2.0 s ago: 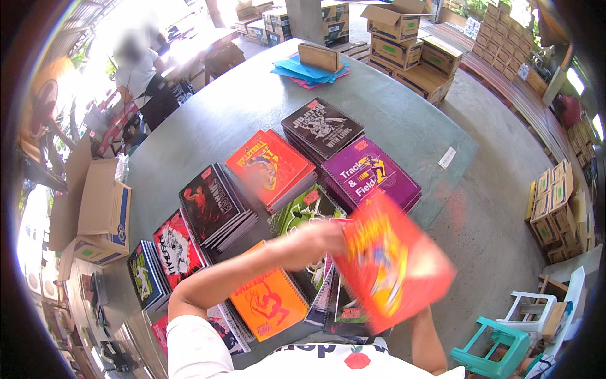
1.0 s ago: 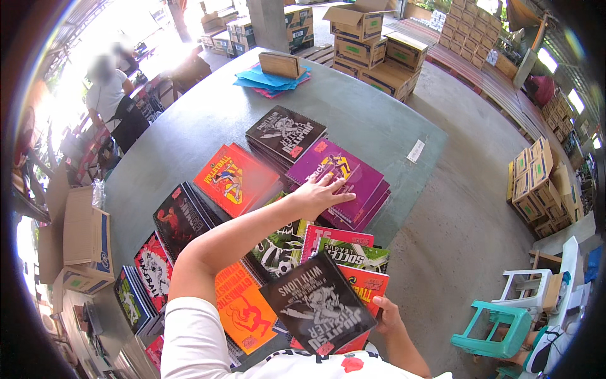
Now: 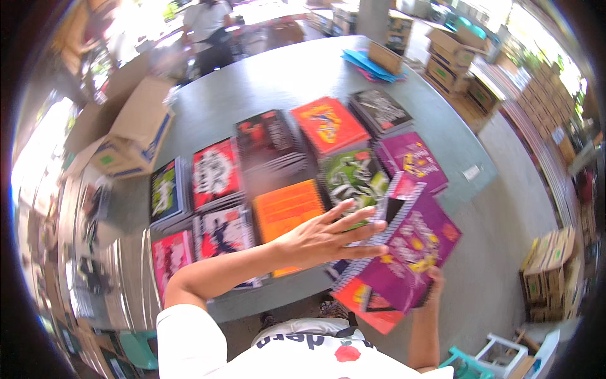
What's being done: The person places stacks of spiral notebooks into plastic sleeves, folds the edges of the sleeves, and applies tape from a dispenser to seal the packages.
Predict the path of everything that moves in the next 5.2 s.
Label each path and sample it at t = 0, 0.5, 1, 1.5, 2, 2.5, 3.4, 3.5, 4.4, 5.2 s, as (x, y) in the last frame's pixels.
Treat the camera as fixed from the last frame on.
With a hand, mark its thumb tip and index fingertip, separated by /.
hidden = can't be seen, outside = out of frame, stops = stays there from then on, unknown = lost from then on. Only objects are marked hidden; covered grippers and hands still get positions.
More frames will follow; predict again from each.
stack of spiral notebooks: (398, 261) (192, 330) (108, 293) (103, 291) (111, 300) (111, 299) (125, 301) (129, 301) (127, 277) (122, 278)
purple track and field notebook: (412, 248) (165, 323) hidden hidden hidden hidden hidden hidden hidden hidden
left hand: (337, 247)/(382, 256) (158, 341)/(145, 333) (110, 304)/(99, 292) (110, 307)/(97, 290) (120, 312)/(102, 289) (118, 315)/(103, 291) (128, 306)/(124, 292) (129, 306)/(126, 292) (126, 301)/(134, 297) (171, 317)/(168, 314)
right hand: (427, 271)/(414, 258) (200, 296)/(195, 278) (114, 305)/(108, 273) (105, 305)/(109, 271) (112, 312)/(114, 286) (117, 313)/(116, 284) (123, 309)/(122, 287) (128, 306)/(129, 287) (131, 292)/(151, 296) (152, 290)/(167, 302)

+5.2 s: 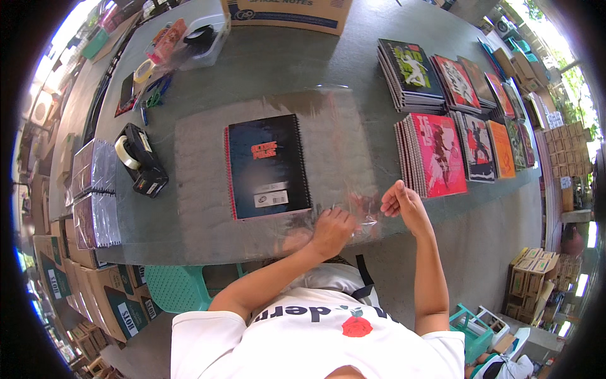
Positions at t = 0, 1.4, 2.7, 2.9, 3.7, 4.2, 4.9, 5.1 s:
clear plastic sleeve: (279, 175) (239, 146) (262, 147) (258, 153) (237, 174) (247, 167) (240, 160) (228, 170)
left hand: (358, 229)/(351, 224) (298, 132)/(294, 102) (287, 111)/(289, 107) (223, 125)/(222, 118) (236, 176)/(232, 181) (285, 195)/(282, 184) (203, 92)/(198, 90) (128, 169)/(131, 176)
right hand: (397, 181)/(382, 203) (269, 197)/(277, 191) (254, 186)/(267, 158) (252, 183)/(265, 155) (281, 203)/(267, 150) (282, 194)/(261, 161) (284, 202)/(282, 176) (277, 192)/(279, 173)

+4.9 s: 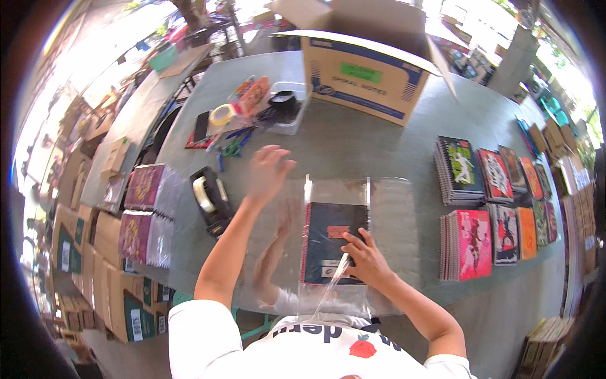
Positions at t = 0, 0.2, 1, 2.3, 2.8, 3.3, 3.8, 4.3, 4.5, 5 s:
stack of spiral notebooks: (335, 243) (335, 243) (335, 243) (342, 244) (346, 240) (348, 242) (341, 245) (338, 245) (342, 253) (339, 248)
clear plastic sleeve: (335, 244) (334, 245) (334, 246) (342, 245) (347, 245) (345, 246) (341, 240) (337, 249) (342, 255) (335, 252)
left hand: (289, 164)/(283, 160) (197, 207)/(197, 213) (331, 232)/(318, 231) (320, 280)/(317, 243) (312, 277)/(320, 271) (334, 242)/(343, 232) (336, 253)/(326, 213) (314, 254)/(326, 239) (311, 265)/(324, 257) (215, 214)/(210, 211)
right hand: (342, 273)/(344, 252) (340, 265)/(344, 249) (336, 254)/(347, 204) (363, 272)/(393, 244) (362, 262)/(353, 246) (349, 267)/(342, 256) (347, 271)/(354, 248) (357, 264)/(347, 243) (360, 280)/(355, 259) (352, 258)/(338, 241)

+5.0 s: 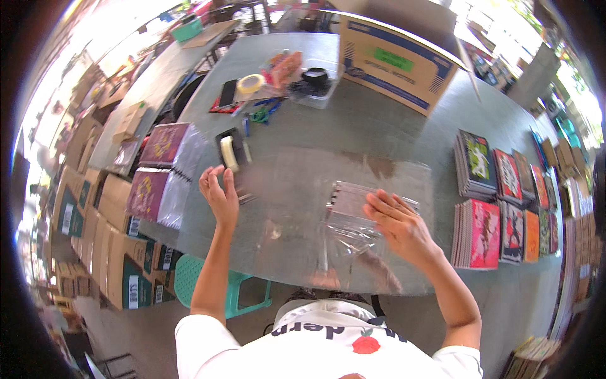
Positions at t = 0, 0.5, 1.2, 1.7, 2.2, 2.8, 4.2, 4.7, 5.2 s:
stack of spiral notebooks: (369, 213) (362, 215) (363, 209) (359, 198) (379, 218) (395, 220) (386, 221) (386, 220) (378, 221)
clear plastic sleeve: (365, 218) (359, 219) (361, 213) (352, 198) (377, 218) (388, 216) (376, 228) (380, 222) (370, 222)
left hand: (243, 174)/(238, 171) (242, 204)/(240, 209) (379, 248)/(372, 247) (348, 223)/(346, 210) (293, 220)/(300, 192) (359, 204)/(349, 190) (372, 227)/(372, 225) (371, 196)/(370, 179) (350, 236)/(351, 221)
right hand: (379, 226)/(368, 207) (383, 225)/(369, 206) (373, 225)/(364, 191) (397, 236)/(413, 188) (456, 231)/(442, 200) (391, 246)/(413, 204) (387, 250)/(380, 230) (383, 252)/(377, 233) (377, 252)/(377, 234)

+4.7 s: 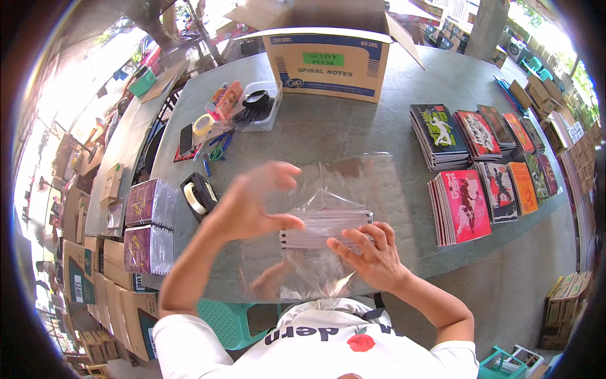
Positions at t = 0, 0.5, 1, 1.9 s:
clear plastic sleeve: (327, 231) (321, 232) (324, 218) (326, 225)
left hand: (302, 211)/(298, 194) (304, 250)/(298, 237) (316, 235)/(297, 192) (307, 254)/(307, 240)
right hand: (347, 256)/(329, 241) (341, 258)/(333, 242) (330, 234)/(338, 223) (332, 238)/(315, 218)

